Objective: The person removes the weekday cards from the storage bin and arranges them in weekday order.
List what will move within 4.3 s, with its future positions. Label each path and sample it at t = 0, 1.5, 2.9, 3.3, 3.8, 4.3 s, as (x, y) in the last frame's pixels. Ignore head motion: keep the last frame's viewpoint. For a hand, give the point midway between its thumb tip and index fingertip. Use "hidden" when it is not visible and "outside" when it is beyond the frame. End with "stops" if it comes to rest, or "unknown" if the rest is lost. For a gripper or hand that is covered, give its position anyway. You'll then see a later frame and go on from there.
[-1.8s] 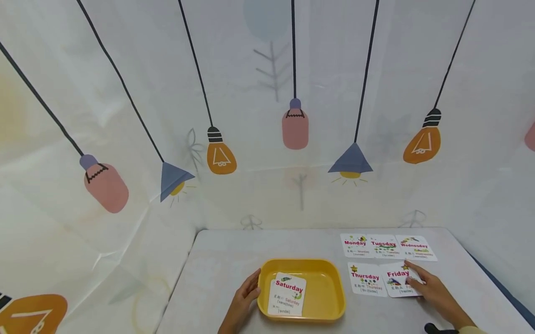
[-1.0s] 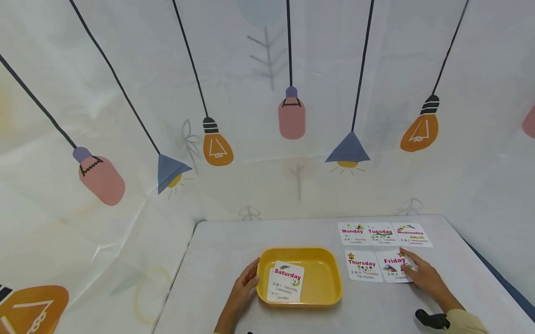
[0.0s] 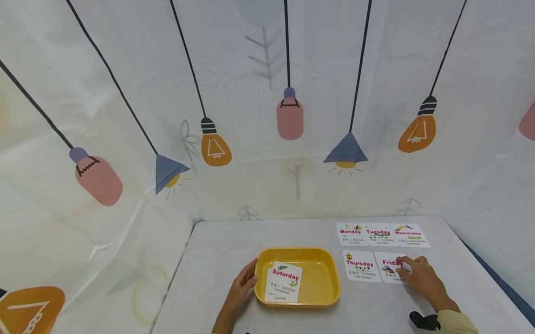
right hand: (403, 271) (344, 250) (291, 257) (288, 263) (286, 264) (285, 268)

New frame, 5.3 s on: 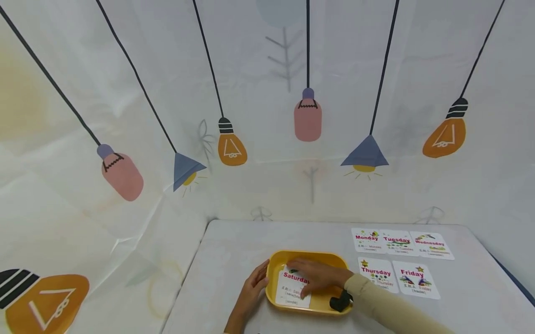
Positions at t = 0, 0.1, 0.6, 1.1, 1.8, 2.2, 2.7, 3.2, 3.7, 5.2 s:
Saturday card: (294, 285) (295, 285) (295, 286) (295, 283) (304, 268) (314, 261) (344, 261) (370, 263) (427, 269) (451, 284)
right hand: (293, 285) (293, 285) (292, 287) (293, 286) (303, 269) (318, 259) (348, 258) (379, 260) (441, 261) (454, 285)

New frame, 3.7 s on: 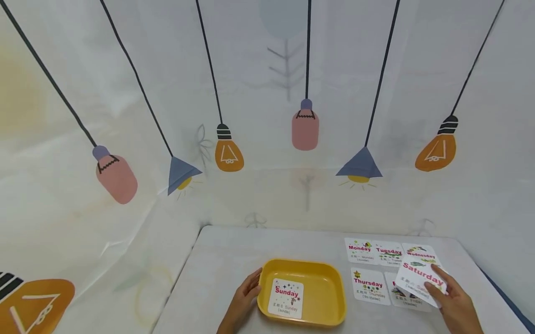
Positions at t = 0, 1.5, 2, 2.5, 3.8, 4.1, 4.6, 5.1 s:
Saturday card: (420, 279) (443, 295) stops
right hand: (434, 272) (446, 297) (445, 303) unknown

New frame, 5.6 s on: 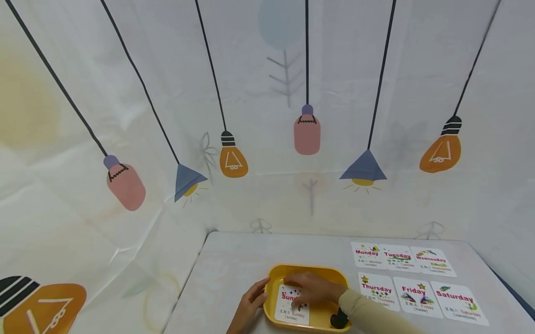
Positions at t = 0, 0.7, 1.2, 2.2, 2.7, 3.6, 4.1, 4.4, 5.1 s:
Sunday card: (293, 304) (293, 302) (292, 299) (306, 291) (320, 275) (371, 274) (402, 297) (405, 316) (395, 332)
right hand: (287, 298) (288, 302) (286, 301) (303, 283) (323, 272) (380, 271) (411, 292) (412, 311) (395, 329)

